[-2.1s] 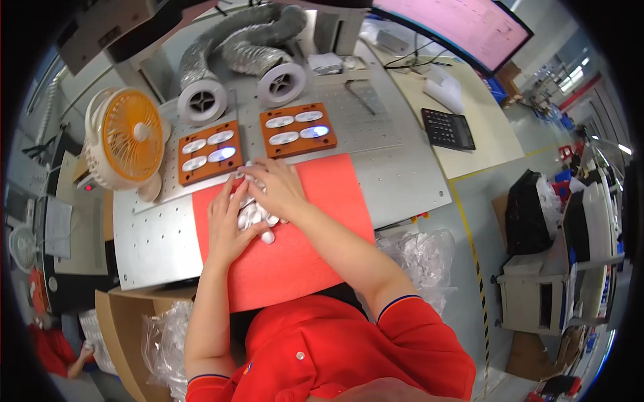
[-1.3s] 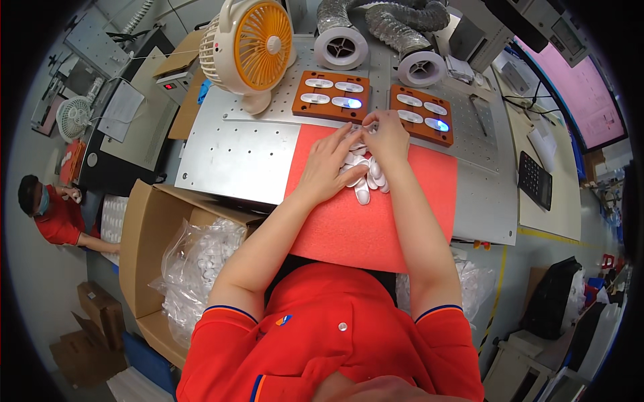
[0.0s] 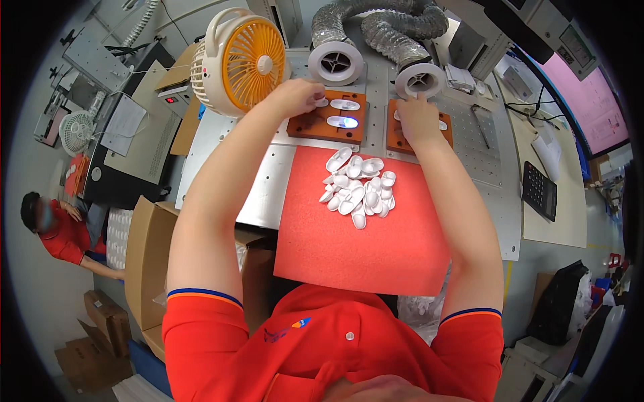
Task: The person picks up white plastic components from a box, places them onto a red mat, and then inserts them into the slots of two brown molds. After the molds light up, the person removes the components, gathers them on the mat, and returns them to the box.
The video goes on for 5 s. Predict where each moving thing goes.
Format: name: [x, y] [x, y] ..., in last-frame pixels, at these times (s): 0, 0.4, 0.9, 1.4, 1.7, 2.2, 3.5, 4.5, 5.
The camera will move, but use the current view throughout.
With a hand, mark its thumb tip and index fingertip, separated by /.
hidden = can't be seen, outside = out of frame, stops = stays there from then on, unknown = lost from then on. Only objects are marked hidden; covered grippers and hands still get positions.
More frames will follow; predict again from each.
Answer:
bunch of white plastic components: [331, 111] [347, 106] [345, 119] [482, 232] [460, 293] hidden hidden hidden hidden
bunch of white plastic components: [415, 119] [428, 122] [429, 136] [497, 231] [465, 292] hidden hidden hidden hidden
pile of white plastic components: [359, 187] [359, 187] [359, 187] [359, 187] [359, 187] [359, 187] [359, 187] [359, 187] [359, 203]
left hand: [310, 107]/[315, 101] [338, 109]/[346, 101] [334, 126]/[346, 109] [480, 251]/[482, 213] [449, 312]/[448, 286] [391, 304]/[403, 300] [316, 108]/[321, 101] [404, 128]/[409, 121] [343, 165]/[344, 162]
right hand: [400, 120]/[399, 112] [434, 129]/[430, 120] [437, 142]/[429, 130] [504, 241]/[495, 221] [459, 304]/[453, 291] [461, 292]/[464, 285] [343, 112]/[336, 101] [430, 129]/[428, 122] [354, 175]/[361, 170]

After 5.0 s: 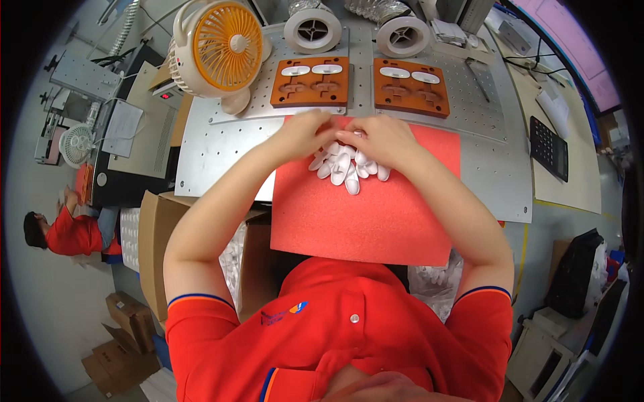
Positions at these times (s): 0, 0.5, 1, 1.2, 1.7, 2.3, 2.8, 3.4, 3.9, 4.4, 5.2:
white oval plastic component: hidden [307, 135] [310, 134] [311, 134] [313, 131] [297, 101] [292, 87] stops
white oval plastic component: hidden hidden hidden hidden [397, 126] [385, 103] [395, 90] stops
white oval plastic component: hidden hidden hidden hidden hidden hidden hidden [340, 144] [338, 128] [362, 136] [338, 84]
white oval plastic component: hidden hidden hidden hidden hidden hidden hidden [409, 138] [414, 142] [414, 152] [425, 94]
left hand: [332, 128]/[333, 125] [303, 130]/[304, 129] [321, 142]/[309, 134] [321, 142]/[310, 134] [308, 138]/[307, 132] [293, 113]/[301, 105] [312, 124]/[321, 104] [343, 156]/[345, 139] [343, 141]/[340, 130] [358, 143]/[359, 137] [329, 98]/[336, 88]
right hand: [344, 137]/[352, 131] [369, 142]/[371, 131] [388, 180]/[371, 179] [405, 170]/[394, 150] [407, 136]/[405, 129] [395, 111]/[391, 104] [393, 131]/[394, 116] [415, 144]/[415, 131] [413, 150]/[415, 139] [413, 160]/[407, 144] [433, 104]/[428, 94]

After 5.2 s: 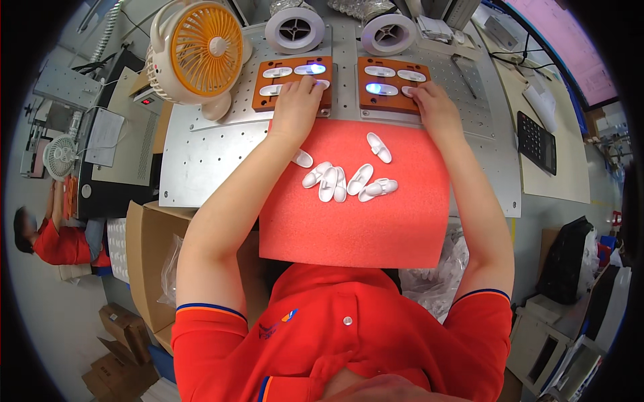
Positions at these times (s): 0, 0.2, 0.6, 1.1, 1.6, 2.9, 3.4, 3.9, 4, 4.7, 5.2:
pile of white plastic components: [349, 182] [349, 182] [345, 182] [339, 164] stops
white oval plastic component: [320, 84] [313, 85] [307, 87] stops
handful of white plastic components: hidden hidden hidden hidden hidden hidden hidden [204, 268] [204, 270] [168, 247] [369, 150]
left hand: [311, 99]/[318, 88] [308, 100]/[312, 90] [334, 193]/[331, 140] [322, 183]/[309, 134] [191, 266]/[200, 272] [243, 264]/[226, 250] [243, 265]/[234, 248] [215, 271]/[211, 262] [215, 273]/[210, 264] [177, 262]/[169, 255] [366, 178]/[379, 165]
right hand: [418, 101]/[412, 91] [422, 105]/[410, 91] [372, 189]/[373, 143] [390, 129]/[379, 123] [408, 118]/[395, 114] [393, 127]/[380, 124] [403, 118]/[391, 114] [396, 119]/[384, 115] [394, 120]/[383, 116] [381, 128]/[371, 127] [367, 167]/[369, 125]

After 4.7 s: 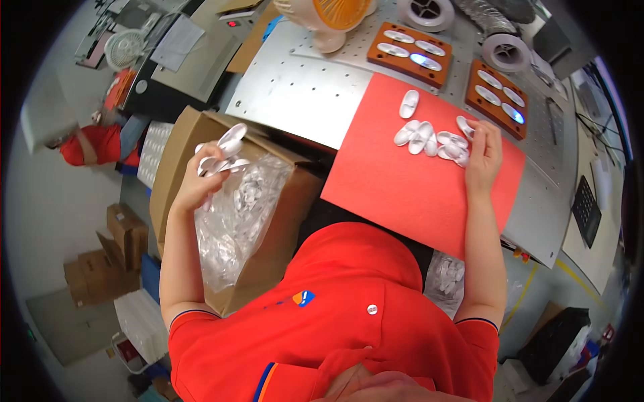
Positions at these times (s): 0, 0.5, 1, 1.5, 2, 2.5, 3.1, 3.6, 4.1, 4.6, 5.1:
pile of white plastic components: [433, 141] [439, 140] [445, 140] [448, 150] stops
white oval plastic component: [430, 47] [430, 47] [430, 47] [430, 47] [436, 49] [434, 62] hidden hidden hidden hidden hidden
white oval plastic component: [513, 96] [513, 96] [513, 96] [511, 96] [510, 95] [513, 106] [534, 255] hidden hidden hidden hidden
white oval plastic component: [513, 113] [513, 113] [513, 113] [513, 113] [513, 113] [514, 106] [536, 256] hidden hidden hidden hidden
handful of white plastic components: [223, 153] [463, 143] [443, 136] [447, 141] [447, 141] [447, 141] [447, 141] [447, 141] [447, 141] [447, 141] hidden
white oval plastic component: hidden hidden hidden [411, 103] [411, 103] [411, 103] [411, 103] [411, 103] [411, 103] [409, 96] [412, 40]
white oval plastic component: hidden hidden hidden [451, 103] [451, 103] [451, 103] [451, 103] [451, 103] [451, 103] [445, 100] [424, 46]
left hand: [226, 172]/[221, 162] [451, 167]/[467, 161] [417, 148]/[433, 133] [387, 56]/[397, 56] [422, 53]/[431, 47] [420, 68]/[431, 57] [526, 269]/[540, 238] [489, 283]/[503, 273] [418, 160]/[431, 153] [416, 100]/[405, 95] [403, 46]/[407, 42]
right hand: [480, 129]/[470, 124] [463, 155]/[478, 120] [468, 145]/[466, 126] [486, 103]/[481, 95] [511, 103]/[507, 91] [512, 116]/[510, 103] [534, 251]/[532, 232] [467, 279]/[467, 268] [454, 280]/[455, 275] [467, 117]/[457, 104] [429, 55]/[425, 47]

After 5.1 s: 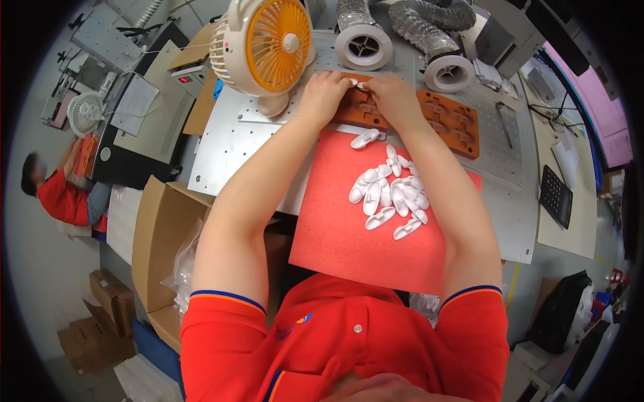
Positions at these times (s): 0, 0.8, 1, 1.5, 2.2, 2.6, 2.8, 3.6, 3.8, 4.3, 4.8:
white oval plastic component: hidden [387, 123] [436, 104] stops
white oval plastic component: hidden [405, 134] [450, 109] [460, 115] stops
white oval plastic component: hidden hidden hidden hidden [399, 157] [396, 147] [394, 143] [334, 100] stops
white oval plastic component: hidden hidden hidden hidden [436, 157] [434, 158] [433, 157] [434, 123] stops
white oval plastic component: hidden hidden hidden hidden hidden hidden hidden [371, 171] [374, 162] [364, 148] [375, 108]
white oval plastic component: hidden hidden hidden hidden hidden hidden hidden [436, 184] [431, 184] [448, 179] [461, 135]
left hand: [343, 91]/[347, 85] [384, 134]/[383, 127] [427, 111]/[429, 105] [418, 113]/[437, 104] [386, 151]/[395, 155] [400, 155]/[394, 148] [390, 154]/[390, 145] [357, 135]/[363, 119] [374, 165]/[383, 153] [362, 156]/[361, 148] [366, 117]/[372, 110]
right hand: [369, 95]/[364, 86] [410, 144]/[416, 141] [454, 118]/[454, 114] [453, 133]/[449, 120] [438, 163]/[438, 156] [437, 164]/[438, 157] [436, 163]/[437, 155] [442, 153]/[434, 141] [441, 181]/[435, 172] [450, 181]/[445, 171] [462, 145]/[463, 135]

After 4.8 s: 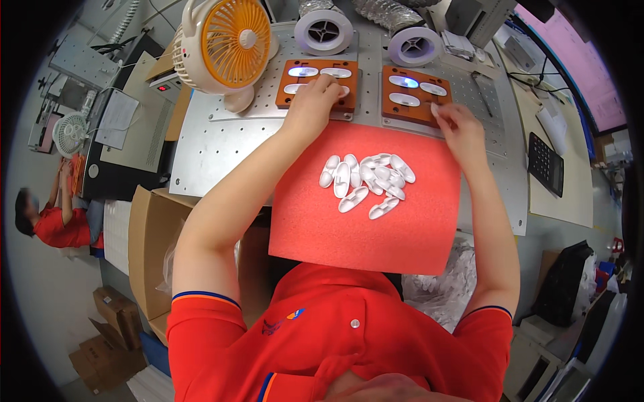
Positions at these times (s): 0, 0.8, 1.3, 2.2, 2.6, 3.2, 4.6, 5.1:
pile of white plastic components: [368, 182] [368, 182] [360, 184] [369, 160] [371, 160] [363, 159] [357, 160] [355, 159]
left hand: [335, 102]/[340, 94] [333, 105]/[342, 93] [367, 201]/[383, 158] [365, 173]/[370, 141] [365, 172]/[371, 144] [359, 172]/[367, 145] [355, 168]/[363, 142] unknown
right hand: [438, 120]/[439, 110] [441, 120]/[433, 104] [363, 176]/[365, 150] [381, 148]/[379, 139] [384, 148]/[380, 140] [376, 149]/[375, 141] unknown

